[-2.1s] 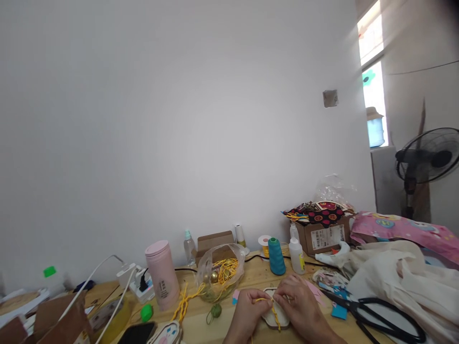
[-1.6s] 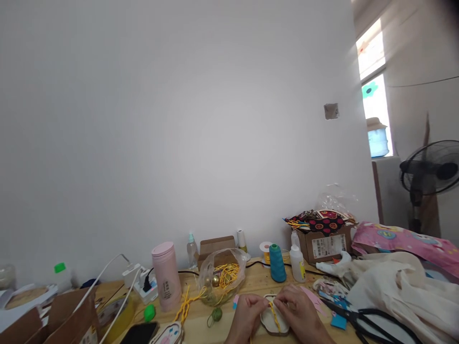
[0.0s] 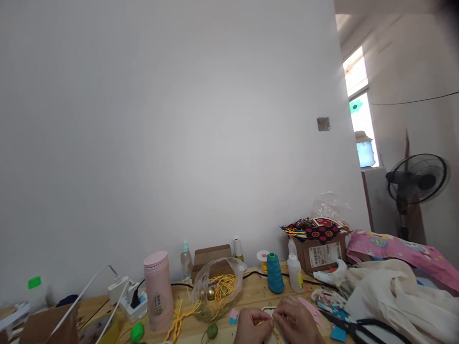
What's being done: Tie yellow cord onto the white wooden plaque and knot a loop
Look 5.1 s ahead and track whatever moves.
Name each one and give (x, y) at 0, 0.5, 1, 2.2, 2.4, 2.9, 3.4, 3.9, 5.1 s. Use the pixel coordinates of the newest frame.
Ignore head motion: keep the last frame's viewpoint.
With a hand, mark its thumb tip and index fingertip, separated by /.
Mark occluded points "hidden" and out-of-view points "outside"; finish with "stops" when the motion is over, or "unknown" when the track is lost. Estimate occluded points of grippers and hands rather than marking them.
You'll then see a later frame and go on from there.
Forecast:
yellow cord: (274, 325) (274, 323) (274, 326) (275, 313) (278, 315) (277, 315) (274, 313) (275, 322) (275, 314)
white wooden plaque: (273, 329) (271, 323) (271, 320) (278, 323) (280, 322) (279, 325) stops
left hand: (272, 319)/(272, 320) (273, 322)/(269, 321) (271, 322)/(269, 323) (273, 307)/(274, 311) (276, 309)/(278, 312) (276, 311)/(277, 315) (273, 308)/(275, 319) (276, 310)/(276, 319) (274, 312)/(268, 297)
right hand: (275, 311)/(276, 322) (274, 311)/(276, 323) (275, 309)/(278, 323) (282, 303)/(293, 311) (282, 301)/(290, 308) (279, 305)/(275, 310) (277, 315)/(271, 310) (278, 316)/(274, 316) (275, 312)/(272, 314)

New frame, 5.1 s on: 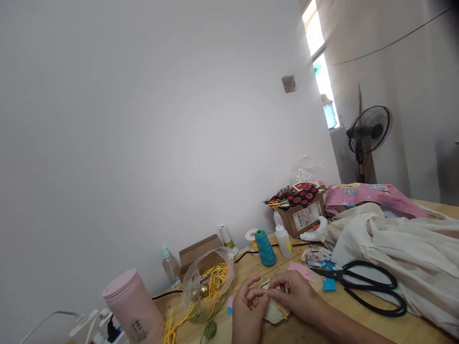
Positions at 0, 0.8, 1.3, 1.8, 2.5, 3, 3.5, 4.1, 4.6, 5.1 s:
yellow cord: (270, 293) (270, 295) (271, 297) (270, 295) (272, 295) (270, 295) (269, 296) (269, 299) (269, 300) (268, 308)
left hand: (269, 292)/(260, 278) (271, 296)/(264, 279) (269, 297)/(261, 278) (263, 292)/(257, 278) (267, 293)/(267, 292) (268, 293)/(269, 295) (267, 292)/(266, 288) (269, 293)/(269, 293) (268, 294)/(270, 292) (266, 300)/(269, 298)
right hand: (270, 291)/(267, 293) (278, 298)/(273, 297) (282, 306)/(279, 303) (271, 280)/(271, 281) (275, 280)/(271, 287) (274, 282)/(272, 288) (273, 275)/(273, 282) (272, 274)/(275, 283) (266, 292)/(263, 291) (264, 293)/(267, 302)

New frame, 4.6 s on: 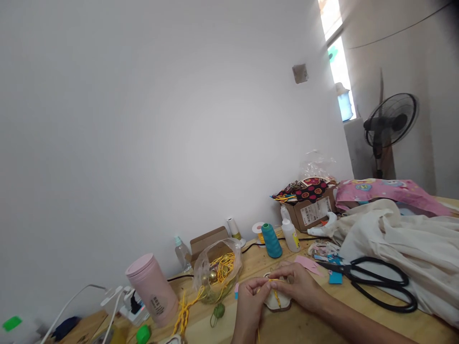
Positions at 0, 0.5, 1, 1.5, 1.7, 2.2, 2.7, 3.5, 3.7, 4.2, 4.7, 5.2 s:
right hand: (271, 280)/(268, 279) (269, 281)/(272, 290) (270, 273)/(271, 282) (272, 272)/(273, 280) (273, 269)/(275, 278) (273, 269)/(274, 277) (272, 268)/(274, 276) (273, 272)/(274, 282) (274, 271)/(274, 281) (274, 272)/(274, 281) (275, 274)/(273, 280) (271, 279)/(269, 284)

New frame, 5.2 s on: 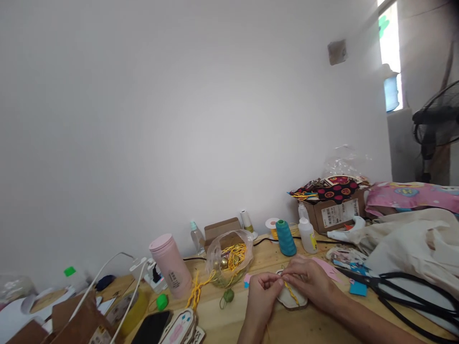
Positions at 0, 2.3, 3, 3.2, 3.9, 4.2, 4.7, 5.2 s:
yellow cord: (287, 285) (285, 280) (287, 285) (286, 281) (287, 284) (285, 283) (283, 278) (281, 277)
right hand: (283, 275)/(280, 279) (283, 278)/(277, 269) (286, 272)/(285, 279) (287, 270)/(285, 277) (286, 264)/(289, 274) (288, 260)/(294, 274) (284, 275)/(278, 276) (287, 277)/(278, 278)

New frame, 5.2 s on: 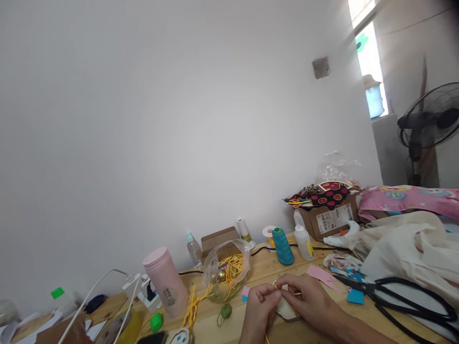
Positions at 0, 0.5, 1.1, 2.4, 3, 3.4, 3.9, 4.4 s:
left hand: (283, 290)/(285, 295) (283, 289)/(285, 296) (283, 288)/(282, 291) (278, 287)/(275, 285) (279, 288)/(272, 274) (283, 292)/(276, 278) (280, 289)/(274, 276) (282, 289)/(281, 286)
right hand: (284, 289)/(276, 290) (285, 290)/(278, 292) (284, 290)/(278, 291) (285, 288)/(280, 293) (281, 289)/(280, 294) (284, 287)/(282, 294) (289, 289)/(285, 288) (287, 277)/(287, 279)

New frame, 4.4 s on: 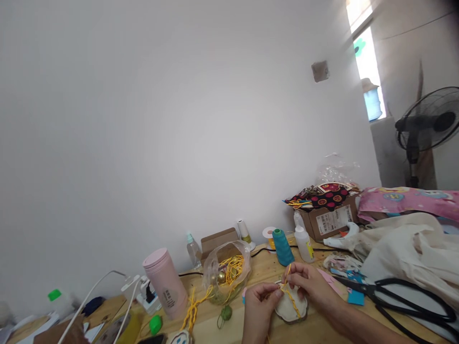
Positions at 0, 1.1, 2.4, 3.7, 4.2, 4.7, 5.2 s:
right hand: (287, 278)/(287, 280) (290, 274)/(286, 265) (282, 285)/(282, 295) (284, 277)/(285, 287) (284, 279)/(285, 287) (284, 274)/(285, 282) (284, 275)/(286, 282)

